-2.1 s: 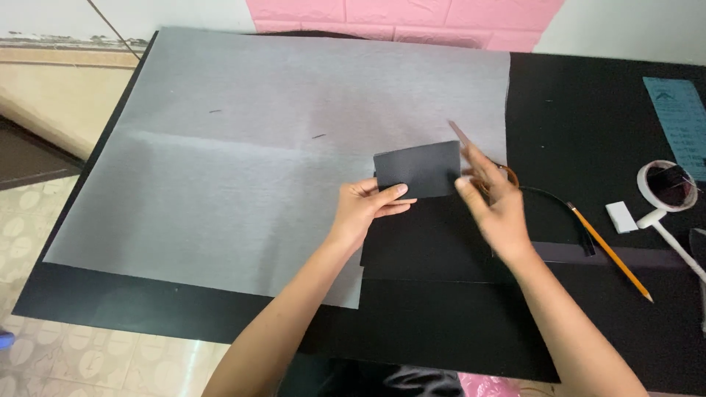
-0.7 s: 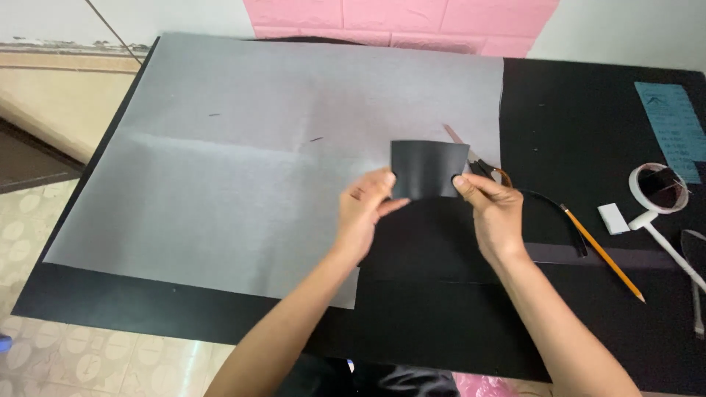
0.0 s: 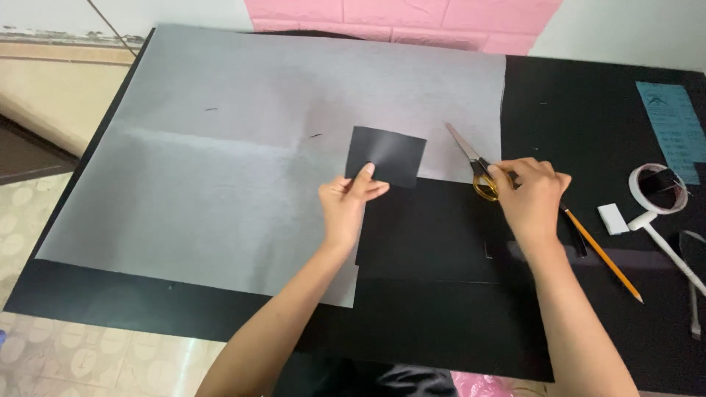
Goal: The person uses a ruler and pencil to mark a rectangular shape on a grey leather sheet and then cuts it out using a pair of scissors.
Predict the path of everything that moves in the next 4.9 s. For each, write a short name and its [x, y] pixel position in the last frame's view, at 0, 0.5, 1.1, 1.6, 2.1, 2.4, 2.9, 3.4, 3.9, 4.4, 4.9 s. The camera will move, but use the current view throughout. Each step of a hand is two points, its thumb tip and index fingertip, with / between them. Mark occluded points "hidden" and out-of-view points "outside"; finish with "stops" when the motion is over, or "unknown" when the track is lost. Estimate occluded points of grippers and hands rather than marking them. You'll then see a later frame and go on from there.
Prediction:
small dark grey leather rectangle: [386, 157] [413, 176] [419, 210] [422, 212] [421, 211] [419, 208] [417, 209] [420, 207] [428, 179] stops
left hand: [372, 168]/[378, 183] [400, 185]/[399, 195] [416, 222]/[420, 199] [416, 228]/[417, 202] [414, 228]/[416, 201] [405, 212]/[401, 181] [396, 215]/[388, 188] [402, 204]/[396, 188] [391, 184]/[395, 184] [388, 185]/[394, 183] [388, 184]/[394, 177]
right hand: [493, 168]/[497, 169] [440, 183]/[441, 189] [444, 210]/[444, 203] [446, 210]/[442, 189] [445, 209]/[442, 187] [443, 210]/[447, 190] [446, 206]/[446, 189] [438, 198]/[451, 176] [450, 187]/[455, 190] [450, 187]/[456, 186] [462, 172]/[462, 174]

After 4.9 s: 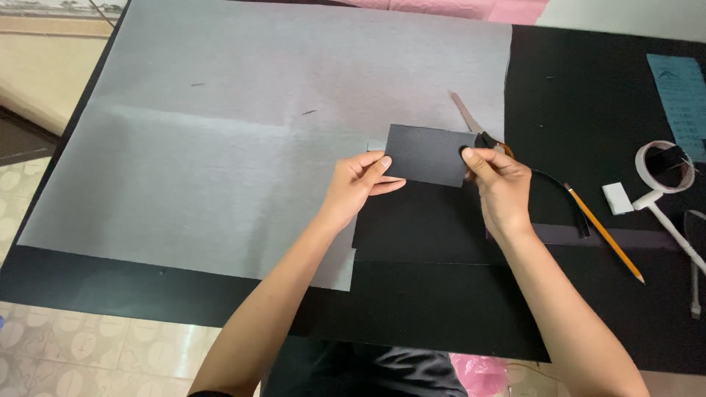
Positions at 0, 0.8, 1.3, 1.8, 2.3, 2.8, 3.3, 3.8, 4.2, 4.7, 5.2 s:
small dark grey leather rectangle: [428, 156] [428, 159] [429, 159] [429, 158] [433, 170] [434, 167] [433, 165] [439, 178] [443, 192] [442, 189] [431, 162]
left hand: [386, 163]/[392, 156] [389, 162]/[397, 158] [387, 165]/[396, 160] [388, 164]/[395, 157] [394, 173]/[402, 166] [391, 170]/[399, 164] [391, 169]/[400, 162] [403, 178]/[410, 170] [412, 191]/[419, 186] [409, 188]/[415, 181] [390, 165]/[392, 150]
right hand: [464, 151]/[464, 153] [469, 149]/[468, 149] [469, 149]/[469, 150] [471, 147]/[468, 148] [466, 149]/[466, 152] [456, 158]/[458, 151] [454, 157]/[455, 152] [443, 169]/[473, 128] [430, 178]/[464, 128] [430, 177]/[459, 131] [458, 155]/[470, 144]

